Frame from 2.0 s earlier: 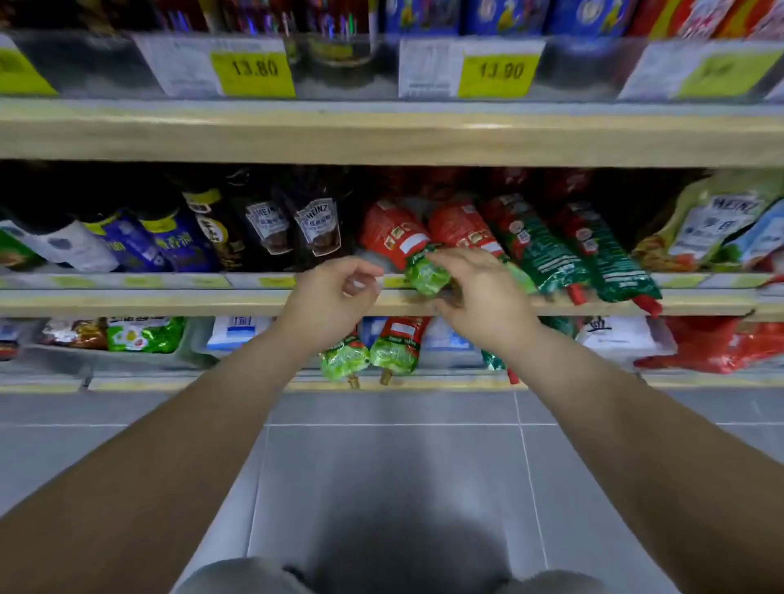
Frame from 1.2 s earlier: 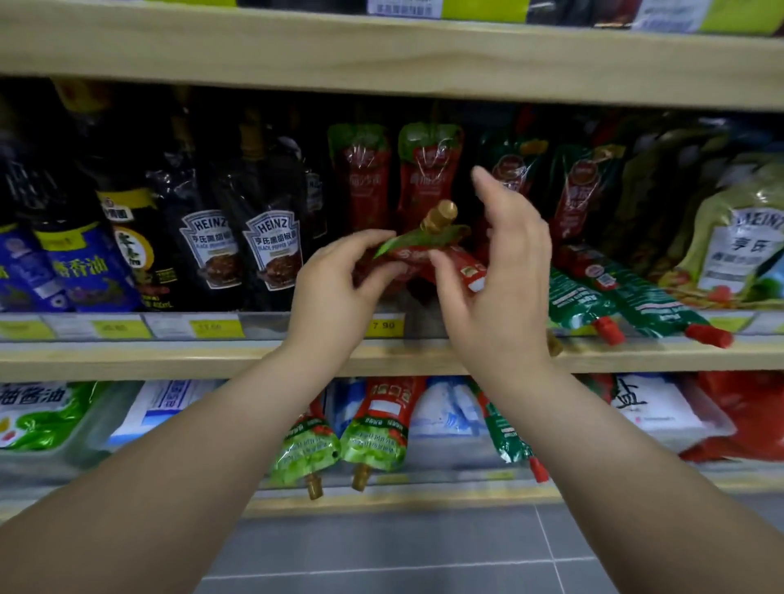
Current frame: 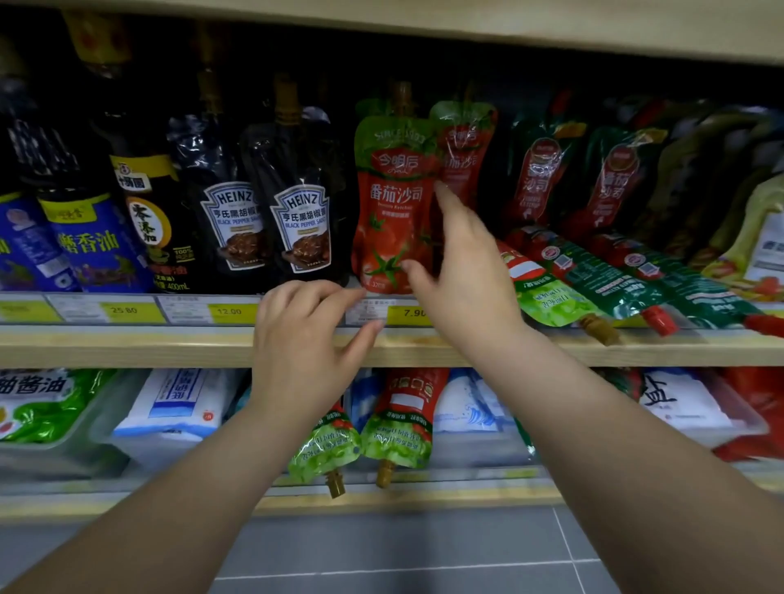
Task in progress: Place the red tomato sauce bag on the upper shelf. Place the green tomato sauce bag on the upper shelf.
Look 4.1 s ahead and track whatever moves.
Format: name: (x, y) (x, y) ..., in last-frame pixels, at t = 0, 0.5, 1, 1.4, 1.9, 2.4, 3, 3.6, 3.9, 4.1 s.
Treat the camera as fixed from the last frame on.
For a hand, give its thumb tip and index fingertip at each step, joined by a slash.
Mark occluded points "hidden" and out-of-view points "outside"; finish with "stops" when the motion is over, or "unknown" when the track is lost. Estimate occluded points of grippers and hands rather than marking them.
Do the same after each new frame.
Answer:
red tomato sauce pouch with gold cap: (539, 288) (515, 272) (538, 243) (510, 218) (488, 209) (479, 206) stops
green tomato sauce pouch with red cap: (582, 276) (582, 276) (582, 276) (582, 276) (582, 276) (582, 276) (587, 267) (621, 243) (598, 228) (589, 223)
left hand: (376, 317)/(358, 289) (494, 316)/(478, 255) (514, 246)/(513, 227) (495, 243)/(476, 210) (444, 316)/(425, 292) (454, 316)/(430, 286) (593, 306)/(571, 243) (620, 240)/(613, 219) (601, 212)/(580, 208) (586, 218)/(567, 197)
right hand: (404, 259)/(437, 178) (579, 331)/(541, 279) (585, 260)/(652, 184) (489, 273)/(552, 171) (482, 261)/(525, 167) (500, 269)/(547, 189) (659, 319)/(614, 273) (700, 262)/outside (587, 276)/(674, 176) (580, 270)/(645, 178)

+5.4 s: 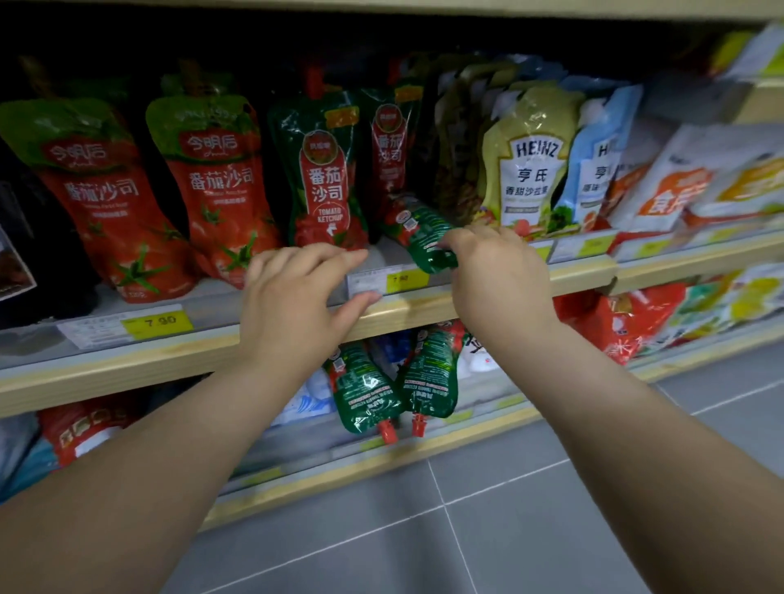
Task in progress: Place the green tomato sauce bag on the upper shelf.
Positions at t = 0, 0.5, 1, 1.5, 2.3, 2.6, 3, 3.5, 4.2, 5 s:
green tomato sauce pouch with red cap: (423, 233) (462, 209) (442, 180) (420, 173) (402, 239) stops
green tomato sauce pouch with red cap: (361, 389) (361, 389) (361, 389) (361, 389) (361, 389) (361, 389) (363, 384) (383, 366) (453, 185) (442, 182)
left hand: (378, 287)/(361, 248) (450, 216)/(451, 186) (427, 185)/(416, 165) (388, 304)/(367, 266) (330, 402)/(342, 377) (317, 434)/(332, 386) (354, 408)/(360, 371) (370, 325)/(365, 313) (376, 295)/(358, 257) (369, 298)/(353, 261)
right hand: (473, 265)/(453, 238) (514, 183)/(493, 143) (428, 236)/(484, 131) (416, 217)/(449, 128) (370, 427)/(379, 371) (389, 425)/(370, 388) (389, 415)/(373, 389) (356, 412)/(433, 308) (424, 234)/(516, 143) (441, 248)/(472, 189)

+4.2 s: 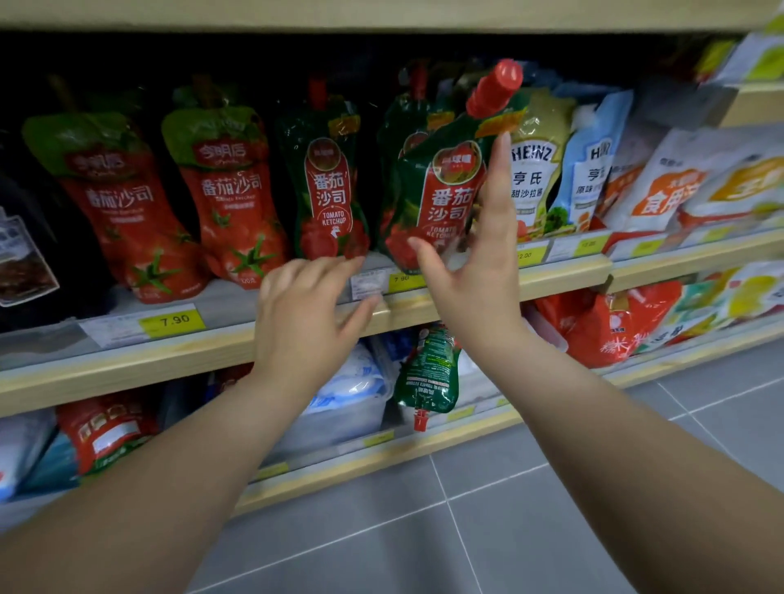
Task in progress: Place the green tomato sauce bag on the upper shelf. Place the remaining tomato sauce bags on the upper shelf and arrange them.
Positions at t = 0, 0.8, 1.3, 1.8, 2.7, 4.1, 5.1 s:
green tomato sauce pouch with red cap: (430, 370) (430, 370) (431, 362) (434, 358) (370, 263) (369, 194) (369, 194)
red tomato sauce pouch with gold cap: (230, 380) (230, 380) (230, 380) (230, 380) (230, 380) (230, 380) (213, 401)
left hand: (376, 294)/(358, 258) (370, 297)/(353, 262) (367, 379)/(379, 349) (437, 399)/(404, 337) (368, 288)/(347, 252) (291, 323)/(293, 293) (218, 452)/(194, 395)
right hand: (421, 236)/(505, 150) (438, 249)/(467, 193) (445, 404)/(422, 368) (460, 341)/(443, 330) (417, 275)/(420, 261) (340, 351)/(348, 322) (209, 373)/(198, 371)

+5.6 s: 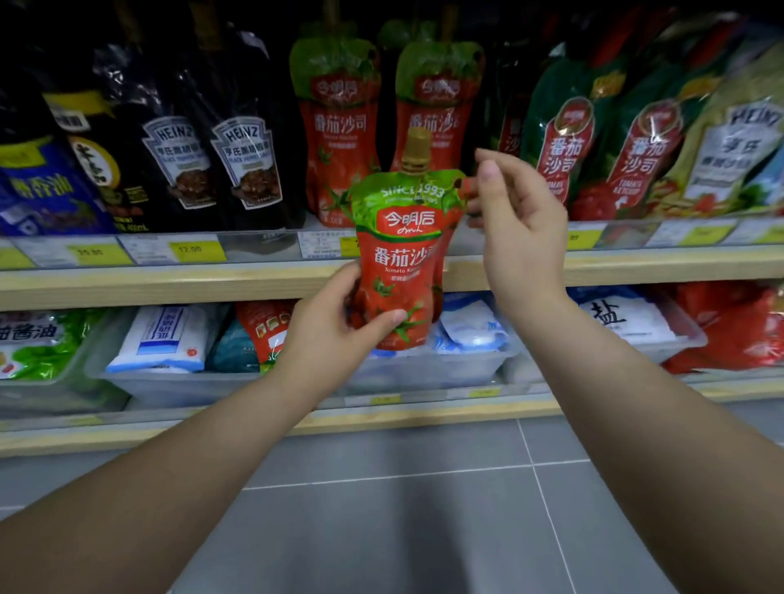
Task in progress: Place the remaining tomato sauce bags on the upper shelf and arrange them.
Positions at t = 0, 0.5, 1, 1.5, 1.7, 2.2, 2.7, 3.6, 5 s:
red tomato sauce pouch with gold cap: (402, 257) (478, 157) (449, 147) (455, 154) stops
red tomato sauce pouch with gold cap: (267, 331) (267, 331) (267, 331) (267, 331) (267, 331) (286, 336) (278, 315) (330, 185) (340, 143)
left hand: (406, 311)/(392, 263) (443, 196)/(423, 161) (447, 200)/(421, 166) (359, 252)/(353, 213) (281, 270)/(263, 232) (233, 296)/(231, 261) (231, 287)/(234, 260) (319, 223)/(295, 190) (297, 244)/(276, 216)
right hand: (481, 170)/(473, 156) (468, 252)/(476, 221) (470, 255)/(477, 220) (421, 300)/(425, 268) (339, 369)/(331, 332) (298, 398)/(269, 352) (294, 300)/(279, 283) (316, 275)/(357, 195) (345, 207)/(358, 177)

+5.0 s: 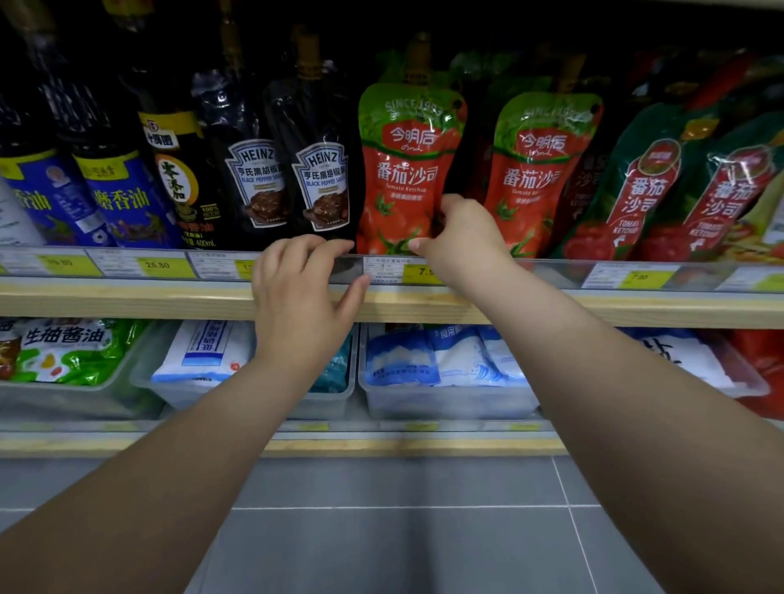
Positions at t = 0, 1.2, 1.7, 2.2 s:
green tomato sauce pouch with red cap: (637, 186) (637, 186) (638, 181) (625, 174)
red tomato sauce pouch with gold cap: (537, 178) (519, 181) (511, 182) (511, 182)
left hand: (363, 271)/(343, 241) (468, 236)/(422, 173) (648, 242)/(636, 157) (636, 231)/(643, 130)
right hand: (411, 235)/(424, 206) (520, 238)/(587, 165) (673, 242)/outside (671, 232)/outside

